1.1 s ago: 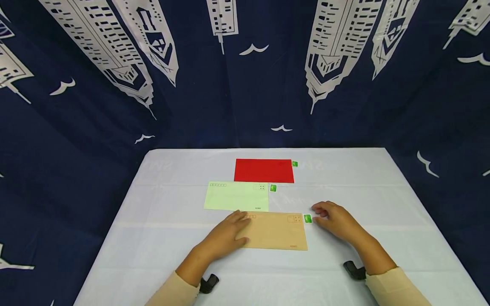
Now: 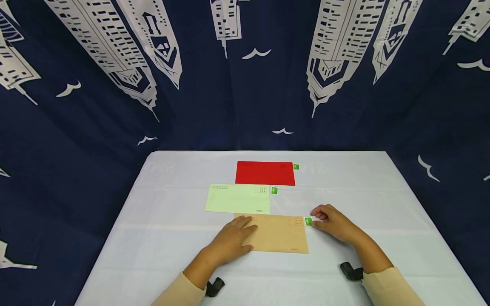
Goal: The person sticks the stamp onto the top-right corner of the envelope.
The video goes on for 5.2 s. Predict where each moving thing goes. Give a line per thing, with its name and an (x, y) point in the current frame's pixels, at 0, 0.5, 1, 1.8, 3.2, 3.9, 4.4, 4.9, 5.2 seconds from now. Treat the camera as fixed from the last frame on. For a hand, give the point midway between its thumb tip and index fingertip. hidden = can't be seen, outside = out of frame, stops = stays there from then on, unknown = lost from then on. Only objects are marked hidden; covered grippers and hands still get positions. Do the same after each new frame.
green postage stamp: (309, 221) (309, 221) (309, 221) (310, 222) (304, 218) (301, 219) (297, 220) stops
right hand: (316, 220) (316, 220) (317, 220) (319, 220) (314, 216) (311, 217) (308, 218) stops

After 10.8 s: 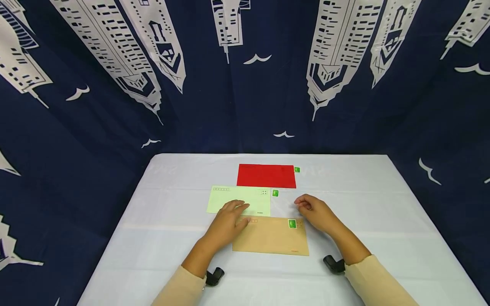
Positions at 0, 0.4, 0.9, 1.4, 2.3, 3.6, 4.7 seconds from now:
left hand: (255, 213) (249, 207) (248, 205) (245, 205) (242, 208) (240, 204) (241, 204)
right hand: (302, 205) (300, 202) (298, 200) (296, 199) (292, 197) (288, 193) (286, 192)

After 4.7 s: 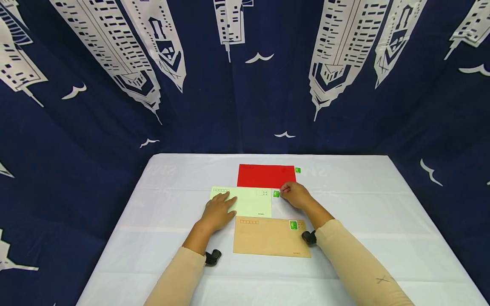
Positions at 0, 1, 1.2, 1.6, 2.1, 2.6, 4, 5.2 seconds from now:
green postage stamp: (276, 194) (276, 194) (277, 193) (277, 193) (278, 194) (277, 191) (266, 189) (262, 191)
right hand: (287, 193) (287, 192) (287, 192) (288, 191) (288, 191) (288, 188) (276, 187) (272, 188)

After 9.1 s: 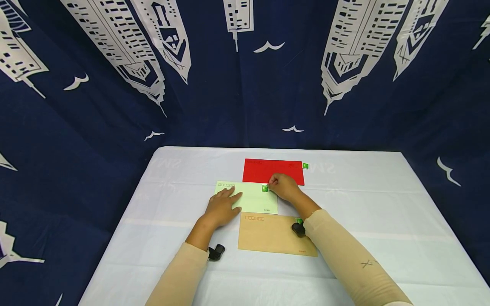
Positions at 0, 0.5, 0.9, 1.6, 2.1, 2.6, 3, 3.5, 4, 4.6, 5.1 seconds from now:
right hand: (275, 186) (275, 186) (275, 185) (275, 184) (277, 184) (281, 181) (286, 180) (293, 180) (299, 179) (306, 177) (310, 174)

